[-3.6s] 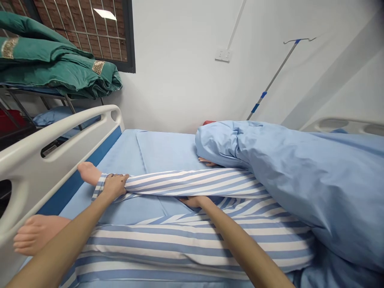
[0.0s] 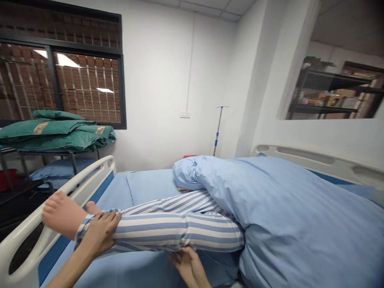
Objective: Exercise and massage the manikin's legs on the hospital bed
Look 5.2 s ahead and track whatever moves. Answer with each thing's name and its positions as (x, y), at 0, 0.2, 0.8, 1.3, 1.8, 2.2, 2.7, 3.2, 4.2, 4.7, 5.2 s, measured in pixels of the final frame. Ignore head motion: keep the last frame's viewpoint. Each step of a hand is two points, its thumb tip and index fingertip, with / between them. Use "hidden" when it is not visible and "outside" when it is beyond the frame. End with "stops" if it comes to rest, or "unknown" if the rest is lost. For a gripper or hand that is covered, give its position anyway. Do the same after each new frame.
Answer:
manikin leg in striped pajamas: (165, 231) (157, 240) (172, 226) (172, 227) (163, 243) (157, 254) (173, 228) (173, 232) (161, 252) (164, 251) (162, 260)
left hand: (107, 236)/(120, 216) (100, 240)/(117, 224) (125, 251)/(130, 233) (128, 255)/(134, 238) (101, 254)/(115, 236) (95, 269)/(114, 245) (120, 262)/(129, 240) (121, 262)/(129, 242) (91, 262)/(107, 246) (91, 260)/(108, 245) (92, 273)/(109, 252)
right hand: (181, 250)/(181, 247) (175, 259)/(176, 255) (193, 237)/(190, 233) (193, 235)/(189, 231) (182, 252)/(181, 251) (178, 264)/(180, 262) (189, 241)/(189, 239) (190, 244)/(189, 240) (171, 267)/(172, 265) unknown

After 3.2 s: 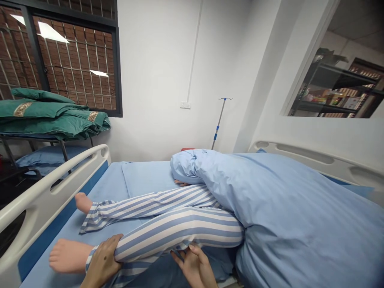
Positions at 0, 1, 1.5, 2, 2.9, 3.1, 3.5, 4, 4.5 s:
manikin leg in striped pajamas: (171, 227) (156, 245) (157, 243) (155, 252) (150, 253) stops
left hand: (114, 258)/(124, 237) (80, 258)/(99, 241) (82, 256)/(101, 239) (84, 268)/(102, 245) (86, 265)/(101, 246) (85, 264)/(101, 247) (86, 264)/(101, 246) (87, 265)/(100, 247) (109, 246)/(115, 230)
right hand: (192, 245)/(190, 240) (169, 264)/(169, 262) unknown

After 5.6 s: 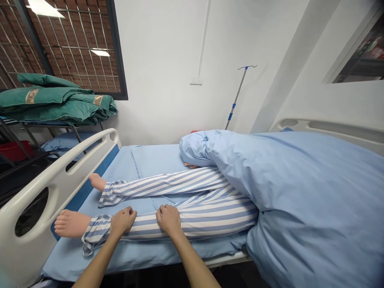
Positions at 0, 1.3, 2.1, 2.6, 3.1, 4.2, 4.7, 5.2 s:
manikin leg in striped pajamas: (163, 184) (163, 184) (163, 184) (163, 184) (169, 185) (164, 191) (168, 191) (168, 190)
right hand: (160, 210)/(161, 212) (161, 210)/(161, 212) (160, 210)/(161, 214) (101, 192)/(107, 177) (96, 200)/(104, 189) (95, 206)/(93, 197) (109, 212)/(106, 210) (108, 200)/(108, 201)

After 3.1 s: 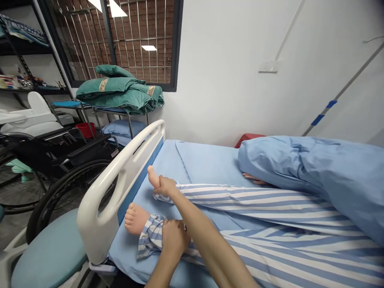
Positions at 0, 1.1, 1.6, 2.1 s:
manikin leg in striped pajamas: (237, 199) (237, 208) (234, 208) (238, 206)
left hand: (184, 226)/(185, 232) (132, 205)/(135, 213) (158, 196)/(161, 198) (136, 204)/(143, 210)
right hand: (154, 193)/(159, 182) (156, 200)/(151, 188) (164, 210)/(160, 206) (165, 197)/(163, 197)

